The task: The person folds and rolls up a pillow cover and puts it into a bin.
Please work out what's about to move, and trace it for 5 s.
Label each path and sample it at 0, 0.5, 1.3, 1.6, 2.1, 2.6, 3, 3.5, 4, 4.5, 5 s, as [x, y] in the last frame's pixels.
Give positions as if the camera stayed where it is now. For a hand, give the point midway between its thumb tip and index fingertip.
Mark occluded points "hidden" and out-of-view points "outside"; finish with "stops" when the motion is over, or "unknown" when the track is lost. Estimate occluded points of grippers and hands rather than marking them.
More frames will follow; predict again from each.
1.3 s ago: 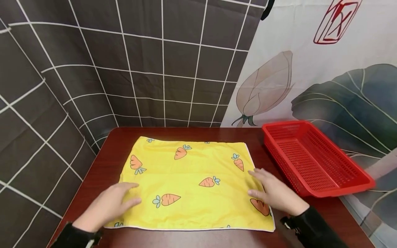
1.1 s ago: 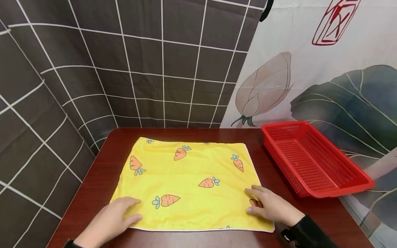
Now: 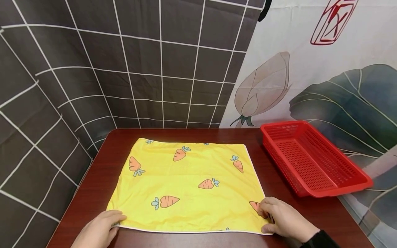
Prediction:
yellow carrot-print pillow cover: [188, 183] [188, 183] [188, 181] [188, 182] [198, 186] [193, 180] [191, 179] [185, 178] stops
left hand: [123, 227] [114, 225] [114, 224] [115, 224] [122, 218] [105, 191] [94, 172] [106, 162] [124, 173] [126, 168] [131, 170]
right hand: [265, 226] [271, 230] [269, 215] [269, 215] [277, 216] [279, 203] [287, 187] [267, 154] [244, 150] [241, 152] [240, 156]

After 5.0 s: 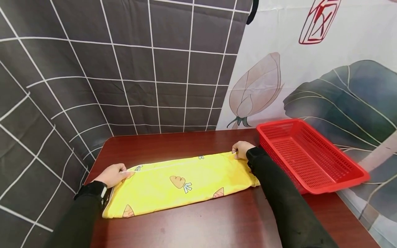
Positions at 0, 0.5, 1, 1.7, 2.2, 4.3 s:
yellow carrot-print pillow cover: [183, 182] [182, 176] [181, 166] [186, 167] [186, 168] [169, 177]
left hand: [128, 176] [119, 166] [117, 147] [147, 189] [136, 185] [128, 159]
right hand: [237, 157] [239, 152] [241, 145] [234, 174] [249, 173] [217, 227]

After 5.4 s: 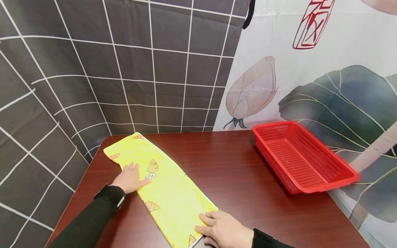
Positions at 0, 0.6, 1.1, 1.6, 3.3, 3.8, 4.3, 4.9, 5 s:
left hand: [145, 174] [179, 222] [196, 247] [189, 241] unknown
right hand: [203, 236] [214, 224] [217, 220] [214, 217] [208, 202] [206, 207] [208, 210] [212, 206] [214, 206]

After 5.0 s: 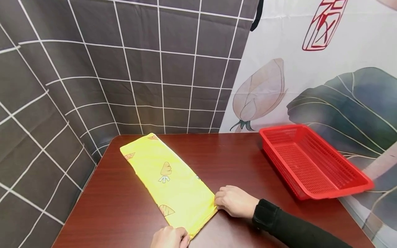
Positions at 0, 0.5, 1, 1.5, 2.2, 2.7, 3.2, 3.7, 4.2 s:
left hand: [189, 240] [186, 236] [181, 241] [181, 237] [189, 247] [191, 245] [189, 243] [190, 246] outside
right hand: [219, 209] [218, 204] [213, 203] [210, 199] [208, 205] [216, 210] [214, 205] [217, 210] [219, 212]

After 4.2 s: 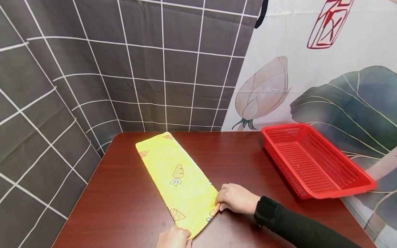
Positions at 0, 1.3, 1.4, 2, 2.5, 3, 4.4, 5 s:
left hand: [191, 245] [186, 234] [185, 234] [187, 234] [191, 231] [190, 230] [179, 221] [181, 218]
right hand: [221, 210] [216, 200] [216, 200] [215, 201] [217, 205] [215, 200] [219, 200] [218, 197]

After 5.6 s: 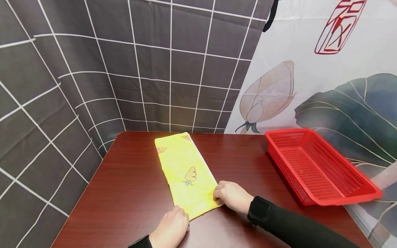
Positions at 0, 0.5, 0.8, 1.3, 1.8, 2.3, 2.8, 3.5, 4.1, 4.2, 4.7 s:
yellow carrot-print pillow cover: [187, 176] [188, 176] [192, 177] [196, 179] [193, 182] [194, 182] [192, 183] [195, 185] stops
left hand: [187, 226] [185, 222] [185, 224] [180, 219] [175, 225] [178, 229] [178, 230] [179, 222] stops
right hand: [220, 203] [222, 205] [224, 209] [223, 218] [219, 222] [218, 222] [218, 221] [219, 229] [220, 230] [221, 229] [219, 221]

